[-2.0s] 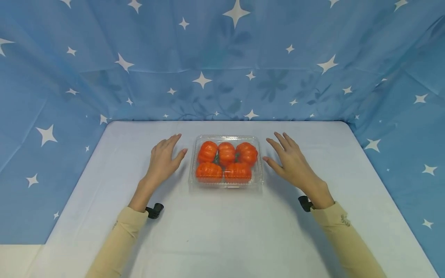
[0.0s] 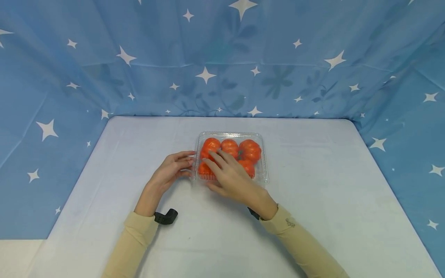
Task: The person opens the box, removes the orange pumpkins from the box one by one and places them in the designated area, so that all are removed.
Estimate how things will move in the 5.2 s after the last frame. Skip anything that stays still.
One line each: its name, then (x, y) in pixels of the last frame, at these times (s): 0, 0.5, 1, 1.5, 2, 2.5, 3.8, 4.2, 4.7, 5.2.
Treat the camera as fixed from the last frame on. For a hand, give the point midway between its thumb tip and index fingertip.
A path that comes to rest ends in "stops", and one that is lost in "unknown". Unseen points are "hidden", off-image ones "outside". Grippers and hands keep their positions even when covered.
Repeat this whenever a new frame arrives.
right hand: (209, 172) (204, 172) (202, 173) (204, 170) (204, 170) (203, 171) (228, 174) (240, 174) (254, 170) (258, 171)

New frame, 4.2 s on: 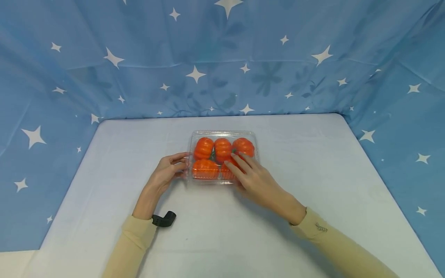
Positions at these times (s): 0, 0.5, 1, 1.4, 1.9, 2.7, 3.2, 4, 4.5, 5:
clear plastic clamshell box: (223, 159) (223, 158) (222, 158) (221, 157) (221, 156) (220, 156) (221, 156) (219, 157) (219, 166) (219, 170)
right hand: (234, 172) (248, 167) (252, 167) (255, 167) (255, 168) (258, 157) (261, 141) (259, 119) (257, 120) (256, 123)

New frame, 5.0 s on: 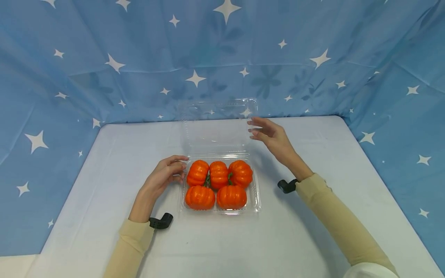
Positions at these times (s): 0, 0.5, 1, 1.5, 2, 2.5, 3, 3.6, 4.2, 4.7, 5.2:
small orange pumpkin: (241, 173) (241, 173) (241, 173) (241, 173) (241, 173) (240, 173) (240, 173) (242, 170) (248, 163) (257, 150) (268, 141)
right hand: (255, 126) (251, 130) (253, 135) (256, 139) (251, 162) (245, 177) (243, 177) (247, 173) (255, 164) (266, 151) (275, 142)

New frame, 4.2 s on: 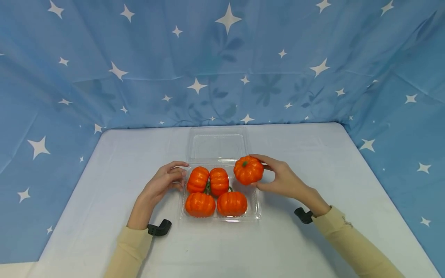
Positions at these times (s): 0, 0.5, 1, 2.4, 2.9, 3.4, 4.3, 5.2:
small orange pumpkin: (248, 171) (258, 158) (268, 148) (264, 141) stops
right hand: (256, 171) (266, 159) (276, 149) (272, 143) (275, 144) (279, 153) (248, 174) (232, 198)

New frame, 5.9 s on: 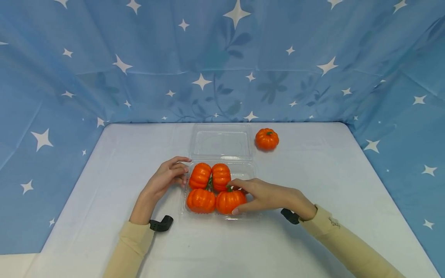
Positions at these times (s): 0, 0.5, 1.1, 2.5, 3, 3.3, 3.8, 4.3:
small orange pumpkin: (232, 202) (234, 200) (239, 194) (270, 153) (270, 159) (269, 159) stops
right hand: (232, 202) (236, 200) (245, 193) (277, 156) (276, 159) (275, 159) stops

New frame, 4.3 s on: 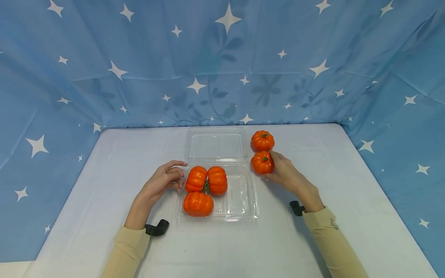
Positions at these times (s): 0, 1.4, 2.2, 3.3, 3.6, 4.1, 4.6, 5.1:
right hand: (270, 164) (263, 163) (236, 172) (217, 180) (221, 181) (222, 183) (224, 183) (228, 180)

